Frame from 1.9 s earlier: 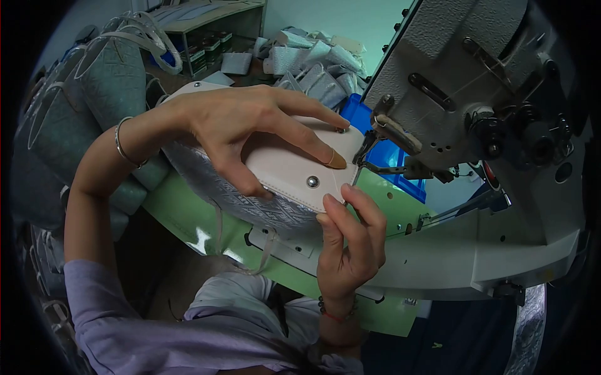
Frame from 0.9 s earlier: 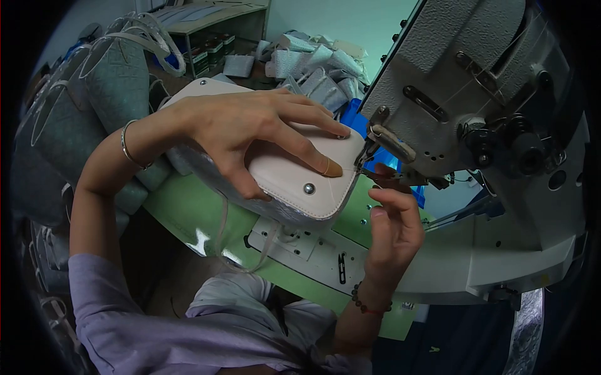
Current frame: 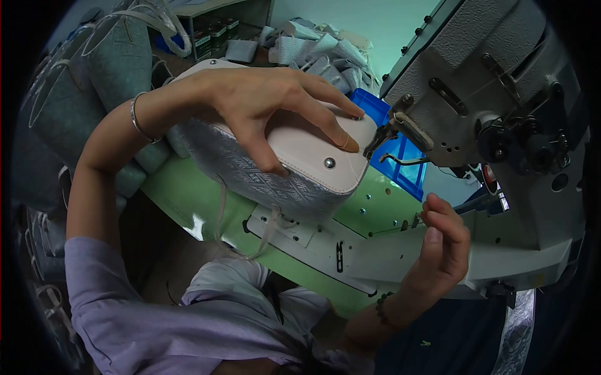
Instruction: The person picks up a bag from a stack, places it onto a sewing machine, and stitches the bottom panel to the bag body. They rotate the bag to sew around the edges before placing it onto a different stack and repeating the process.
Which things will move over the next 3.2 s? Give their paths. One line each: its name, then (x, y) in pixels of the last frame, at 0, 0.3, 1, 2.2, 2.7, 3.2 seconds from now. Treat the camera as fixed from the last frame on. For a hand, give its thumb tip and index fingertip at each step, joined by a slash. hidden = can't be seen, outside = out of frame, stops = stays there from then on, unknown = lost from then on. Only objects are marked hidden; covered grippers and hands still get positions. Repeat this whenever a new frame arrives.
silver patterned tote bag with pale base: (272, 145) (273, 145) (273, 142) (285, 188) (289, 185) (278, 171)
black thread snips: (339, 256) (339, 256) (339, 256) (339, 256) (354, 254) (386, 249)
left hand: (271, 162)/(344, 145) (271, 161)/(344, 144) (268, 165)/(344, 145) (298, 230)/(341, 176) (325, 225)/(325, 100) (191, 272)/(190, 165)
right hand: (430, 230)/(431, 213) (460, 283)/(460, 261) (559, 271)/(560, 264) (451, 309)/(466, 293) (336, 258)/(339, 253) (376, 248)/(391, 228)

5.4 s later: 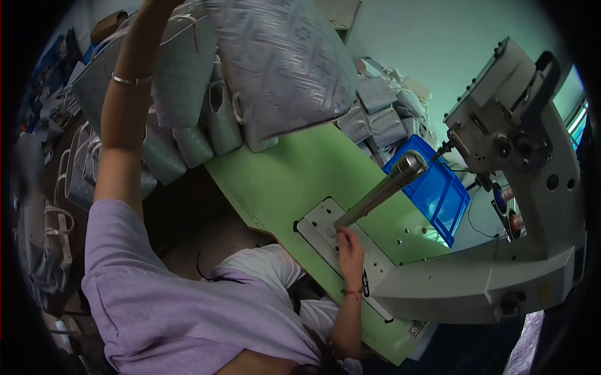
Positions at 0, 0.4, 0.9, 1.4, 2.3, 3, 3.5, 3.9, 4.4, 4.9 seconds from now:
silver patterned tote bag with pale base: (282, 66) (230, 201) (272, 174) (351, 139) (357, 164) (351, 147) (351, 143) (355, 140) stops
metal swing-arm edge guide: (460, 170) (460, 170) (460, 170) (460, 170) (460, 170) hidden hidden (457, 179) (448, 174) (448, 174)
left hand: outside (202, 156)/(210, 76) (197, 192)/(207, 123) (282, 184)/(369, 74) (357, 181)/(418, 153) (365, 150)/(430, 147) (365, 148)/(421, 147) (361, 149)/(422, 150) (362, 151)/(423, 150) (368, 150)/(424, 147)
right hand: (338, 229)/(334, 223) (322, 236)/(308, 230) (396, 183)/(387, 161) (432, 195)/(420, 180) (423, 177)/(423, 173) (433, 158)/(433, 148) (447, 164)/(447, 149) (441, 166)/(440, 158) (406, 180)/(422, 166) (408, 174)/(419, 163)

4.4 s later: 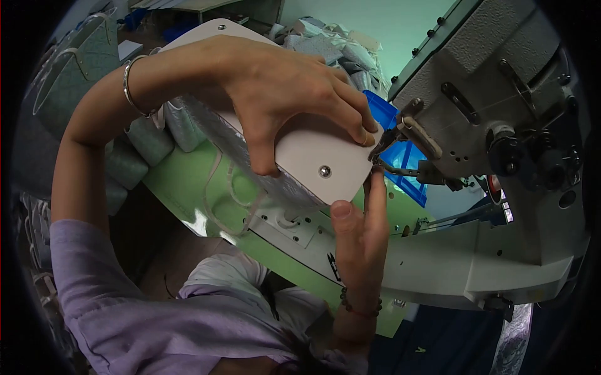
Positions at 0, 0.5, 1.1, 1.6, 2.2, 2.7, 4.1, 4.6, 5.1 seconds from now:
silver patterned tote bag with pale base: (277, 131) (281, 125) (284, 129) (285, 139) (266, 155) (247, 165) (260, 233) (266, 229) (278, 212)
left hand: (271, 161)/(366, 140) (279, 158)/(368, 133) (287, 150)/(354, 126) (297, 148)/(348, 123) (292, 167)/(335, 112) (310, 183)/(335, 106) (170, 277)/(198, 218) (204, 296)/(189, 218) (223, 302)/(199, 232)
right hand: (338, 200)/(368, 160) (343, 185)/(364, 155) (343, 171)/(371, 145) (337, 151)/(355, 136) (341, 147)/(345, 139) (350, 150)/(346, 138) unknown

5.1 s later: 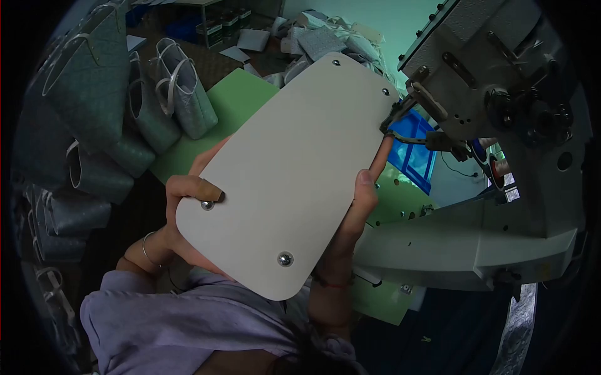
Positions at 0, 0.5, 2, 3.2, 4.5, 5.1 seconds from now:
silver patterned tote bag with pale base: (291, 173) (303, 157) (335, 114) (338, 112) (286, 120) (290, 123)
left hand: (233, 270)/(213, 192) (248, 258)/(237, 165) (296, 181)/(300, 97) (324, 145)/(318, 74) (328, 238)/(322, 170) (261, 149)/(355, 123)
right hand: (364, 173)/(379, 138) (362, 175)/(381, 139) (349, 157)/(382, 128) (345, 110)/(371, 100) (368, 138)/(364, 107) (363, 161)/(365, 115)

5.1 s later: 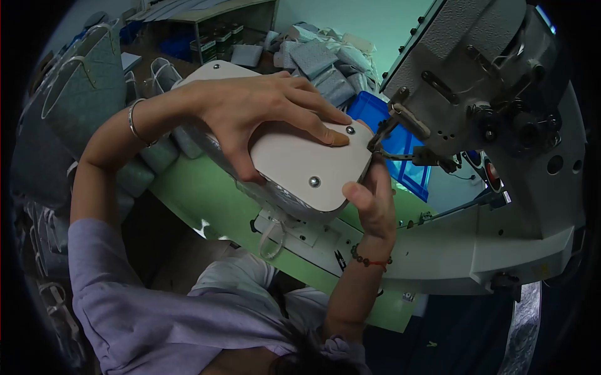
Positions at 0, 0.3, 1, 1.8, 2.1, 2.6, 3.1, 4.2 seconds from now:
silver patterned tote bag with pale base: (277, 145) (279, 147) (282, 138) (264, 154) (250, 168) (255, 224) (261, 232) (281, 200)
left hand: (252, 171)/(339, 142) (256, 159)/(340, 135) (269, 137)/(354, 112) (277, 158)/(341, 102) (290, 183)/(322, 103) (289, 212)/(295, 114) (200, 318)/(187, 255) (238, 283)/(214, 205)
right hand: (348, 179)/(352, 132) (342, 190)/(355, 136) (331, 158)/(370, 128) (337, 137)/(354, 115) (342, 146)/(351, 111) (325, 194)/(358, 146) (349, 193)/(366, 150) (353, 188)/(367, 151)

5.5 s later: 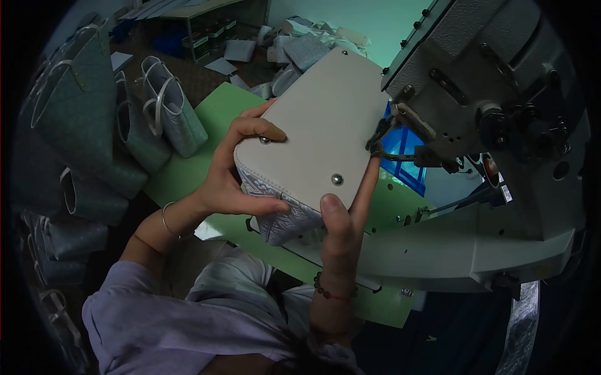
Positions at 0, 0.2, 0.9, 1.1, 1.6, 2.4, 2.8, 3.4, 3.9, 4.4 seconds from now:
silver patterned tote bag with pale base: (310, 141) (313, 135) (320, 123) (320, 123) (299, 123) (267, 140) (255, 143) (264, 134) stops
left hand: (281, 212)/(275, 130) (286, 198)/(281, 118) (307, 162)/(301, 92) (310, 158)/(302, 92) (323, 192)/(288, 125) (266, 190)/(363, 175) (274, 193)/(348, 180) (285, 188)/(347, 169) (283, 184)/(342, 165) (285, 181)/(345, 161)
right hand: (325, 200)/(370, 152) (327, 185)/(367, 144) (326, 136)/(360, 119) (329, 130)/(355, 115) (342, 147)/(347, 110) (312, 213)/(337, 186) (300, 223)/(305, 195) (314, 210)/(319, 186) (333, 216)/(345, 194) (339, 217)/(348, 191)

